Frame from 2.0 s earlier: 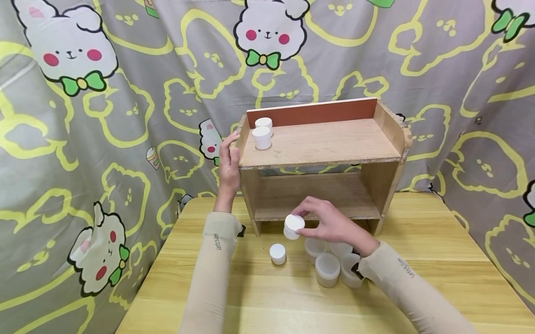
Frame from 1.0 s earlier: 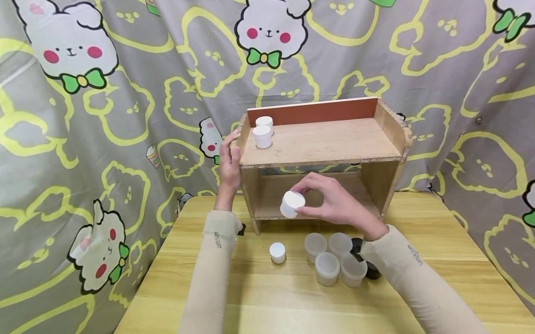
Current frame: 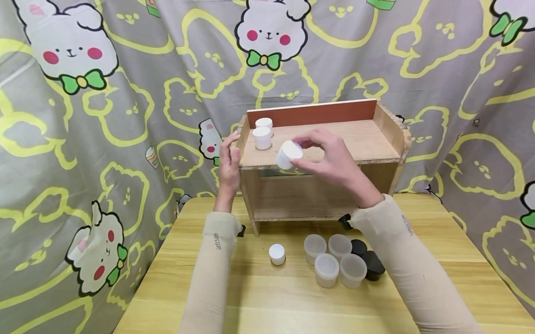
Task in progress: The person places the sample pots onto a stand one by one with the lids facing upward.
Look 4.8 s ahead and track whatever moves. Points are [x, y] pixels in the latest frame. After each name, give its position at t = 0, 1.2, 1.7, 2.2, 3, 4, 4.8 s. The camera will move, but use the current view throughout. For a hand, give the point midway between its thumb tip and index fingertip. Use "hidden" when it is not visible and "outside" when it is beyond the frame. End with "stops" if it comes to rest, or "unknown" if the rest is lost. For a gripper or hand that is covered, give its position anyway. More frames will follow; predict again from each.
small white sample pot: [289, 155] [286, 119] [286, 118] [285, 121] [284, 126] stops
right hand: [293, 152] [289, 116] [288, 113] [286, 117] [284, 121] [284, 122] [289, 121]

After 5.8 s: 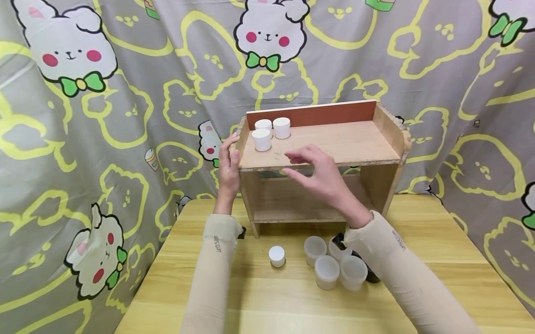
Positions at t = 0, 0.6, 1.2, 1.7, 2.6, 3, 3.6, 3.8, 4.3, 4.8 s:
right hand: [286, 164] [276, 201] [276, 230] [274, 246] [275, 257] [275, 257] [276, 261] [276, 261] [275, 261] [273, 255]

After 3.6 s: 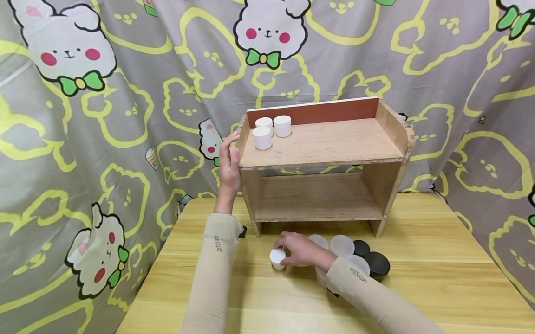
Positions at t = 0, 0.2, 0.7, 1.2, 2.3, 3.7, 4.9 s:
small white sample pot: [278, 258] [277, 258] [276, 257] [275, 252] [279, 229] [286, 199] [281, 158]
right hand: [278, 260] [277, 260] [276, 261] [274, 254] [280, 231] [286, 199] [282, 155]

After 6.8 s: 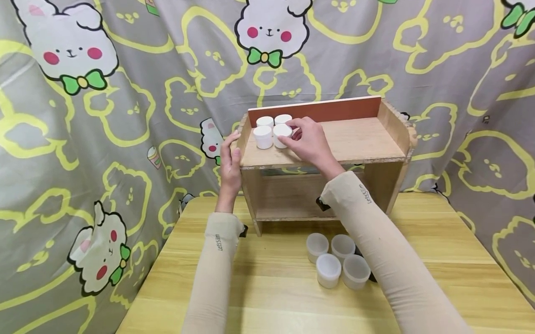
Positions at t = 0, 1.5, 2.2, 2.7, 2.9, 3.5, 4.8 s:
right hand: [283, 132] [284, 131] [292, 132] [310, 155] [318, 172] [333, 219] [326, 272]

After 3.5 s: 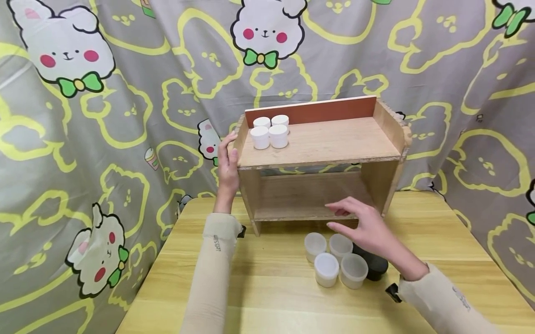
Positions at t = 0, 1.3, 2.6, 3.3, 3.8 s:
translucent plastic sample pot: [326, 269] [326, 270] [319, 264] [319, 250] [321, 228]
right hand: [330, 218] [323, 271] [318, 261] [318, 247] [320, 227]

